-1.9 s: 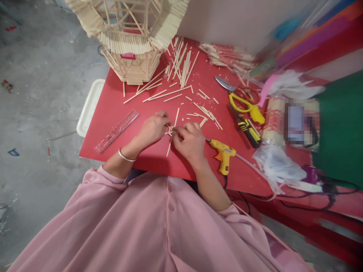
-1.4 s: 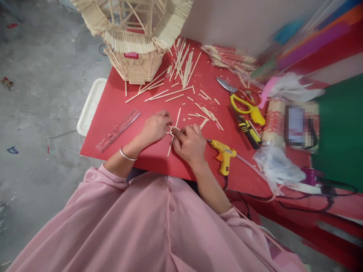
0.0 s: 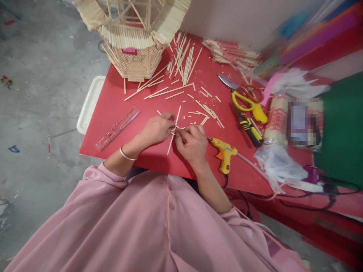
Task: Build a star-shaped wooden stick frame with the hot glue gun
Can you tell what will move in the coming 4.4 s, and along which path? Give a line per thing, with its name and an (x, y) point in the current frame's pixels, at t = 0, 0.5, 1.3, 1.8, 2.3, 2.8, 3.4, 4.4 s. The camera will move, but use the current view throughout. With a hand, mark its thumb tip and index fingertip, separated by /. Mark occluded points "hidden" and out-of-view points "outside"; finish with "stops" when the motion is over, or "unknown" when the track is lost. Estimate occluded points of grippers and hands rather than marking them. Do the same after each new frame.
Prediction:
yellow and black cutting pliers: (248, 125) (248, 125) (248, 125) (241, 122) (251, 146) (240, 148) (235, 145) (199, 154)
left hand: (170, 126)/(172, 131) (177, 126)/(176, 130) (190, 104)/(190, 106) (188, 110)/(189, 111) (187, 108)/(188, 111) (192, 98)/(192, 102) (192, 102)/(190, 103) (165, 128)/(164, 129)
right hand: (178, 133)/(175, 131) (195, 136)/(191, 134) (250, 154)/(248, 149) (242, 135)/(247, 126) (235, 163)/(223, 149) (229, 163)/(215, 152) (224, 173)/(209, 149) (196, 179)/(187, 165)

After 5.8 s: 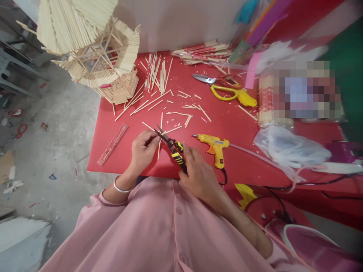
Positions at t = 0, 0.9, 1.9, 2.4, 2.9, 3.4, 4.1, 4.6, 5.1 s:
yellow and black cutting pliers: (174, 150) (173, 152) (177, 155) (179, 157) (193, 151) (184, 144) stops
left hand: (159, 137)/(160, 139) (164, 142)/(160, 153) (164, 143)/(158, 151) (165, 136)/(158, 147) (164, 127)/(158, 138) (178, 109)/(178, 115) (176, 145)/(174, 146) (180, 149)/(180, 154) (182, 146)/(179, 153)

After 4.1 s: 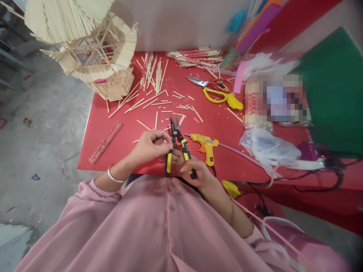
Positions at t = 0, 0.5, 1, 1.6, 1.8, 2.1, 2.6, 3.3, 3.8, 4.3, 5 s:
yellow hot glue gun: (208, 144) (208, 144) (208, 144) (208, 144) (208, 144) (208, 144) (208, 144) (207, 145) (189, 133) (202, 145) (205, 150)
yellow and black cutting pliers: (178, 144) (179, 144) (178, 143) (184, 138) (182, 137) (192, 124) (202, 114) stops
short wooden stick piece: hidden hidden hidden hidden hidden hidden (148, 129) (151, 130) (150, 130) (154, 131) (154, 135)
left hand: (170, 143)/(168, 144) (174, 147)/(173, 152) (176, 144)/(173, 151) (168, 138)/(165, 141) (149, 131)/(147, 129) (139, 125)/(137, 125) (149, 128)/(150, 131) (153, 131)/(152, 132) (149, 129)/(151, 131) (154, 131)/(156, 132) (154, 132)/(153, 135)
right hand: (175, 162)/(168, 161) (176, 164)/(177, 168) (173, 165)/(180, 170) (182, 165)/(180, 156) (180, 164)/(175, 153) (192, 137)/(198, 119) (190, 123)/(192, 120) (206, 156)/(213, 151) (184, 145)/(190, 145) (199, 152)/(201, 155) (156, 134)/(152, 133)

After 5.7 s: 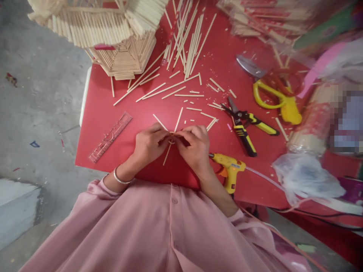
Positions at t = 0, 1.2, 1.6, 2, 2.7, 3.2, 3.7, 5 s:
right hand: (175, 135)/(173, 134) (176, 145)/(172, 136) stops

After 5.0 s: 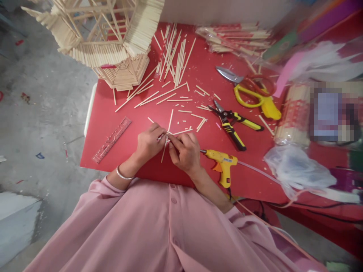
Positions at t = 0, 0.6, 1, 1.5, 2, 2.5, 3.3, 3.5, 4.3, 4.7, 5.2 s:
right hand: (170, 144)/(166, 134) (176, 144)/(170, 135) (184, 142)/(182, 142) (189, 121)/(187, 122) (174, 131)/(175, 134) (170, 135)/(173, 137) (171, 136)/(173, 139) (170, 136)/(173, 139) (172, 137)/(171, 138) (178, 140)/(176, 139) (227, 137)/(226, 133)

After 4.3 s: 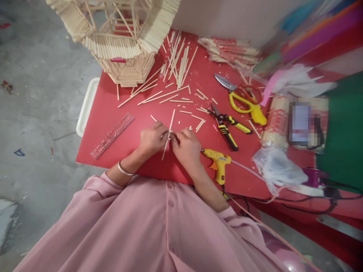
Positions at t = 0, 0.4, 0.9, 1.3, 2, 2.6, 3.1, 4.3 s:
yellow hot glue gun: (219, 161) (219, 161) (219, 161) (219, 161) (219, 161) (219, 161) hidden (195, 133)
left hand: (166, 132)/(166, 134) (165, 131)/(166, 134) (165, 131)/(166, 133) (165, 130)/(166, 133) (158, 127)/(162, 125) (162, 129)/(162, 128) (161, 128)/(162, 125) (162, 131)/(164, 132)
right hand: (173, 135)/(171, 136) (179, 138)/(177, 138) (224, 137)/(222, 134) (234, 136)/(236, 130) (171, 131)/(171, 134) (194, 124)/(190, 123) unknown

